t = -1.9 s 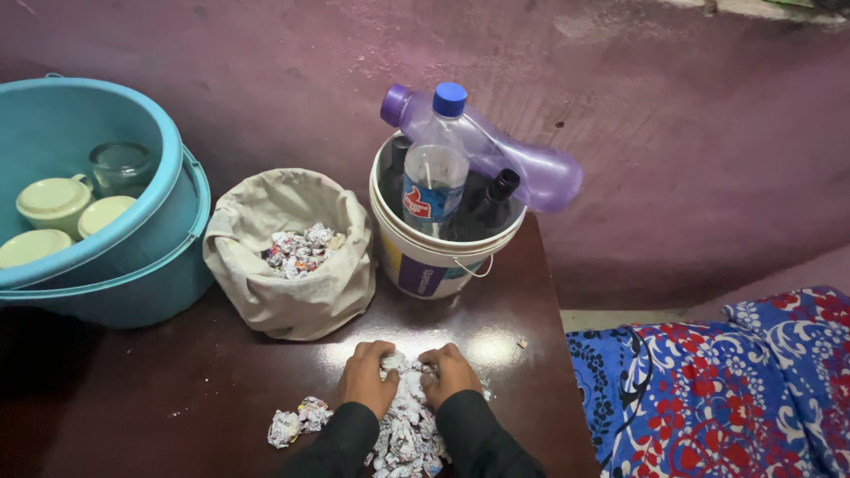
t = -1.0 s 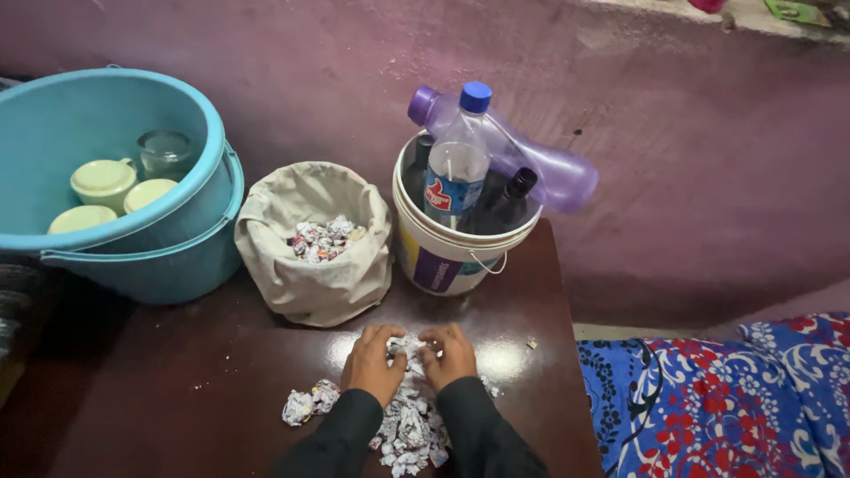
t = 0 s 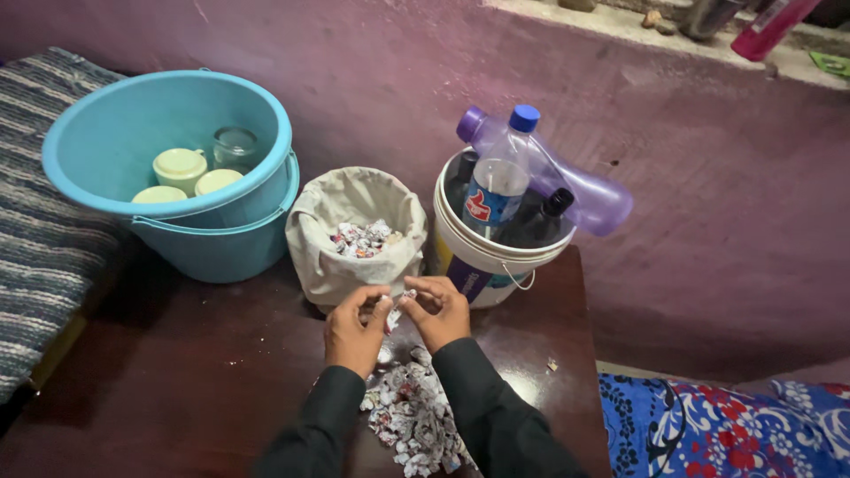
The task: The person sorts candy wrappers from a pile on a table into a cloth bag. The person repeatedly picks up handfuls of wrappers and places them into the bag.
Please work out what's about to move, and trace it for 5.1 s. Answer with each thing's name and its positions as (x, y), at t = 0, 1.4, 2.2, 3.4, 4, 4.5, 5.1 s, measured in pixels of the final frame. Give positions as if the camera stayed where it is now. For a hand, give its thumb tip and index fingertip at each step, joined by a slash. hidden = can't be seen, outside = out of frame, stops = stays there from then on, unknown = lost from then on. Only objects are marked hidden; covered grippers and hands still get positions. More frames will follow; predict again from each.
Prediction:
handful of crumpled white wrappers: (397, 307) (359, 222) (361, 226) hidden hidden hidden hidden
left hand: (389, 304)/(386, 293) (351, 226)/(342, 214) (348, 238)/(334, 221) (417, 378)/(413, 361) (449, 370)/(451, 356) (467, 386)/(474, 372) (463, 374)/(469, 364)
right hand: (404, 303)/(408, 282) (375, 230)/(376, 221) (384, 238)/(386, 218) (475, 395)/(472, 383) (518, 410)/(514, 392) (507, 403)/(515, 388) (505, 393)/(504, 385)

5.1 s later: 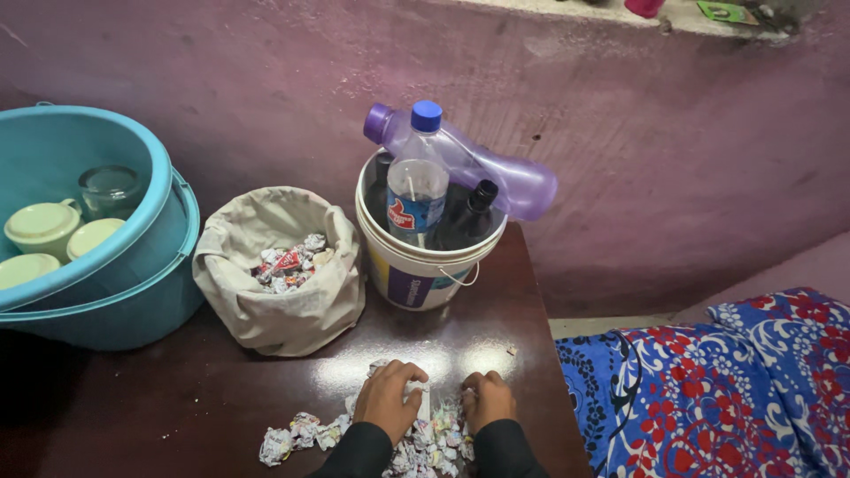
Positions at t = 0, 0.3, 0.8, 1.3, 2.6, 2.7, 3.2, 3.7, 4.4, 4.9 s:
small bunch of crumpled wrappers: hidden hidden hidden hidden hidden hidden (451, 407) (472, 420) (472, 416) (462, 414)
left hand: (417, 394)/(422, 381) (415, 389)/(419, 375) (344, 349)/(345, 330) (271, 321)/(261, 292) (344, 354)/(339, 326) (363, 368)/(361, 343) (429, 422)/(436, 399) (442, 431)/(450, 406) (446, 435)/(449, 412) (430, 426)/(432, 397)
right hand: (469, 395)/(466, 386) (456, 376)/(452, 363) (378, 330)/(370, 314) (300, 297)/(291, 280) (351, 320)/(342, 307) (372, 334)/(365, 323) (455, 407)/(454, 392) (477, 437)/(485, 416) (465, 423)/(473, 408) (458, 420)/(464, 407)

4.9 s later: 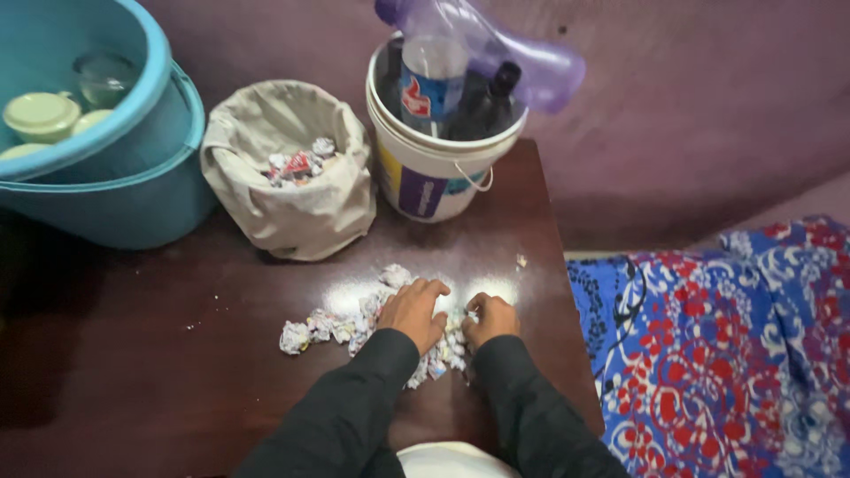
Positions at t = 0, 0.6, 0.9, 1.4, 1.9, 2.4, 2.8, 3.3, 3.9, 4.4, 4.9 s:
small bunch of crumpled wrappers: (470, 316) (408, 254) (356, 216) (280, 168) (265, 161) (274, 167) hidden hidden hidden hidden hidden
left hand: (442, 317)/(443, 292) (392, 274)/(389, 246) (342, 241)/(338, 212) (286, 222)/(267, 180) (286, 228)/(266, 183) (282, 236)/(241, 169) (289, 240)/(271, 191) (362, 272)/(362, 237) (403, 302)/(409, 287) (417, 297)/(420, 283) (421, 292)/(424, 282)
right hand: (467, 321)/(472, 309) (404, 257)/(407, 242) (349, 223)/(349, 206) (282, 182)/(274, 161) (275, 171)/(266, 150) (279, 174)/(272, 157) (311, 202)/(301, 188) (429, 274)/(430, 262) (484, 329)/(483, 308) (474, 363)/(475, 328) (452, 344)/(460, 326)

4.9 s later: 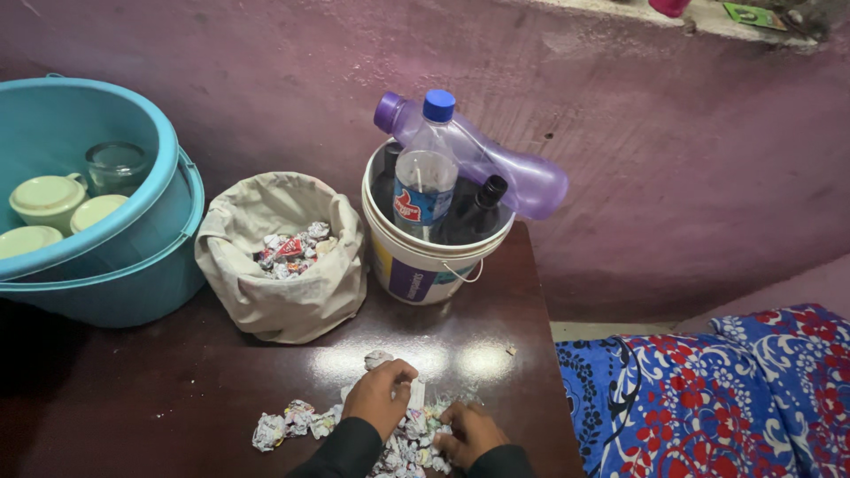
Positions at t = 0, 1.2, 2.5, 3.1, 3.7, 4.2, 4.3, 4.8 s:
left hand: (406, 389)/(410, 377) (381, 380)/(386, 365) (273, 289)/(275, 272) (269, 292)/(275, 286) (306, 333)/(305, 313) (382, 386)/(384, 370) (395, 391)/(398, 377) (410, 402)/(414, 390)
right hand: (437, 443)/(446, 421) (426, 387)/(430, 370) (293, 283)/(293, 271) (292, 280)/(281, 250) (323, 329)/(317, 296) (441, 379)/(441, 364) (455, 388)/(455, 374) (447, 424)/(443, 404)

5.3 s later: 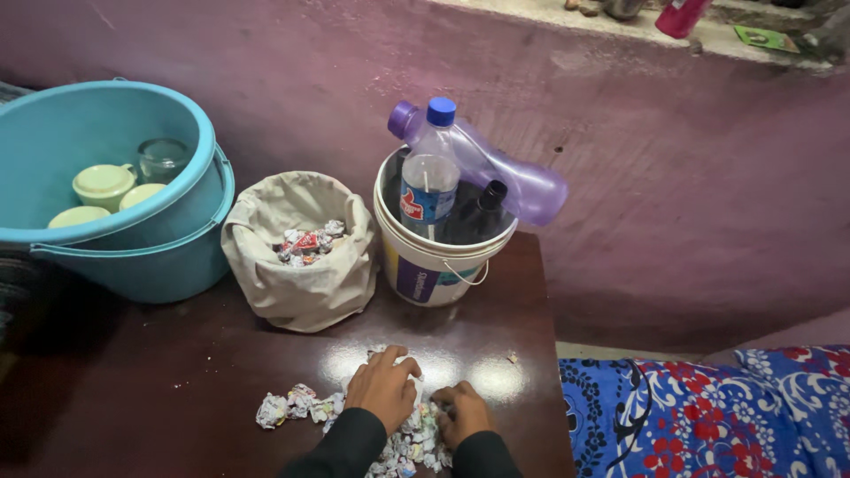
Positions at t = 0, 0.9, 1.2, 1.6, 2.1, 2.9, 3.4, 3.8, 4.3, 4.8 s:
small crumpled wrapper scraps: (440, 405) (439, 386) (413, 350) (350, 273) (308, 239) hidden hidden hidden hidden hidden
left hand: (408, 386)/(414, 376) (402, 389)/(408, 379) (371, 356)/(378, 347) (310, 296)/(321, 270) (294, 294)/(295, 248) (291, 296)/(293, 248) (296, 306)/(294, 255) (332, 327)/(338, 286) (370, 357)/(381, 343) (373, 360)/(379, 335)
right hand: (440, 418)/(434, 398) (436, 389)/(438, 377) (406, 352)/(410, 333) (346, 278)/(347, 257) (307, 248)/(309, 227) (313, 255)/(310, 238) (365, 309)/(363, 296) (392, 345)/(391, 331) (399, 367)/(401, 353) (398, 364)/(398, 352)

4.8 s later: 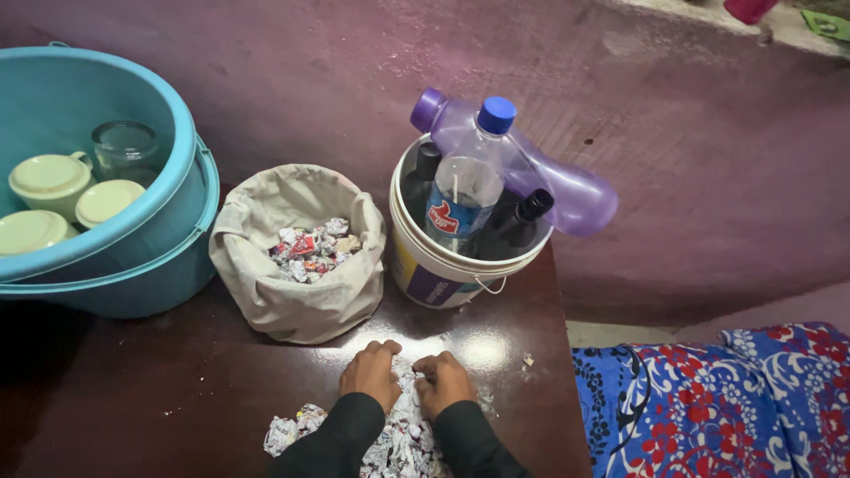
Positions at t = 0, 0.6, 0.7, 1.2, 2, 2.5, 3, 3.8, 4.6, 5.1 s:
crumpled white wrapper ball: (405, 369) (403, 352) (400, 356) (380, 363) (337, 275) (321, 258) hidden hidden hidden hidden
left hand: (392, 379)/(397, 350) (396, 360)/(394, 341) (395, 363)/(392, 345) (379, 368)/(373, 354) (303, 330)/(302, 289) (290, 328)/(295, 290) (296, 336)/(297, 296) (367, 380)/(379, 346) (462, 434)/(473, 408) (444, 430)/(452, 407)
right hand: (418, 381)/(417, 367) (406, 374)/(415, 338) (401, 374)/(406, 335) (384, 380)/(385, 343) (334, 300)/(351, 264) (315, 285)/(331, 252) (393, 329)/(404, 319) (467, 399)/(468, 387) (475, 452)/(493, 452) (471, 452)/(478, 440)

